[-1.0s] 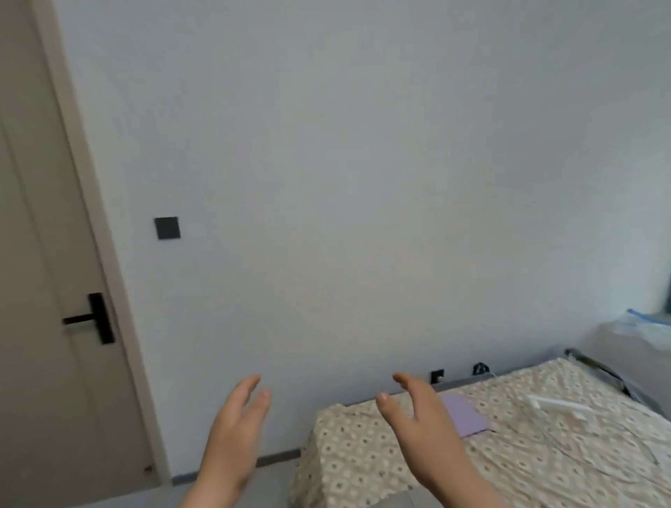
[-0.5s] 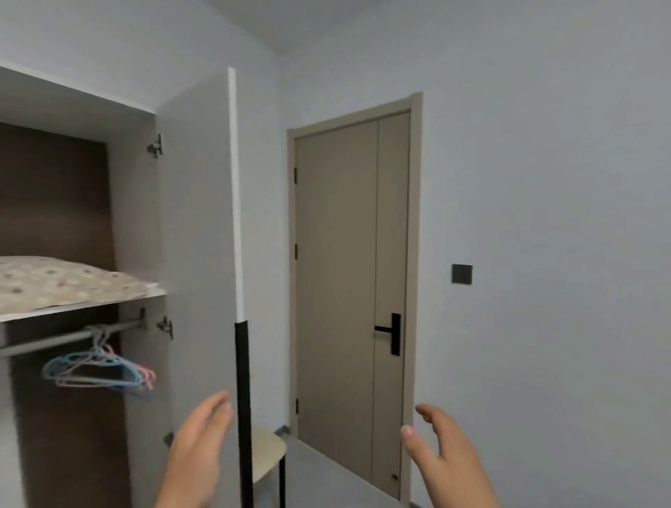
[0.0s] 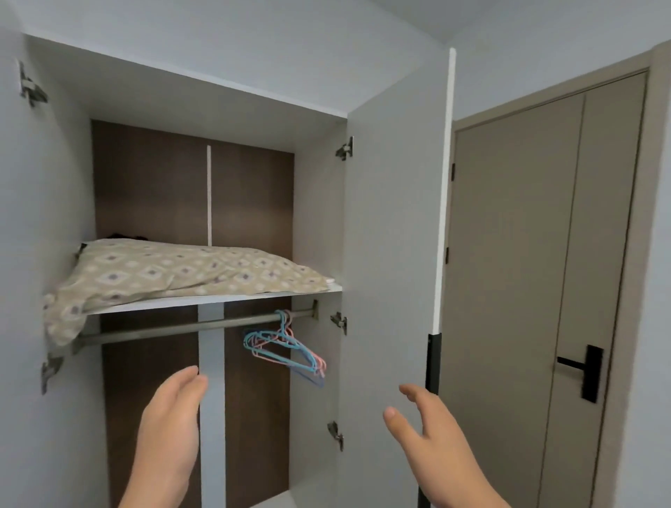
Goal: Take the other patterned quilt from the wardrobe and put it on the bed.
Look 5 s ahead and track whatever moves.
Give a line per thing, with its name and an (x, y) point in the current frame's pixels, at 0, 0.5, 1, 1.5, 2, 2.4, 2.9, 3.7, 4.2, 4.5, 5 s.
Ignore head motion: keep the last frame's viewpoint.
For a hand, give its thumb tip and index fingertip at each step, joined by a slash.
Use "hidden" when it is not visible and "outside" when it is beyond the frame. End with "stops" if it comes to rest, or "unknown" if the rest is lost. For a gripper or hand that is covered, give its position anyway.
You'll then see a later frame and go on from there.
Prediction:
beige diamond-patterned quilt: (183, 270) (183, 270) (183, 270) (199, 280) (200, 283) (195, 270) (217, 258) (250, 376) outside outside outside
left hand: (201, 373)/(202, 358) (196, 326)/(182, 314) (184, 271)/(160, 261) (152, 235)/(126, 244) (145, 252)/(120, 261) (137, 232)/(123, 243) (143, 212)/(125, 226) (143, 326)/(124, 352) (155, 430)/(129, 459) (290, 467)/(266, 492) outside
right hand: (385, 411)/(392, 374) (316, 322)/(319, 312) (264, 270)/(271, 261) (238, 240)/(257, 252) (235, 256)/(249, 262) (242, 239)/(253, 245) (270, 220)/(282, 228) (324, 317)/(339, 328) (364, 438)/(387, 455) outside unknown

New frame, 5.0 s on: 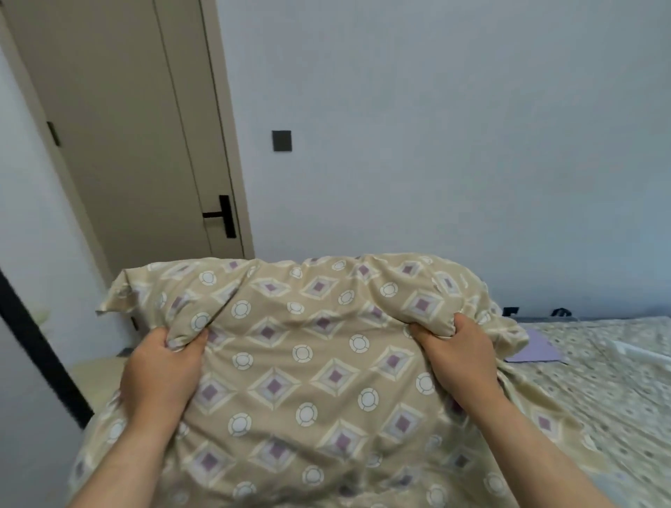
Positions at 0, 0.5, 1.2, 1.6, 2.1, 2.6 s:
beige diamond-patterned quilt: (317, 385) (542, 399) outside outside outside outside
left hand: (204, 324)/(187, 349) (453, 303)/(432, 314) outside outside outside outside
right hand: (411, 321)/(427, 327) outside outside outside outside outside

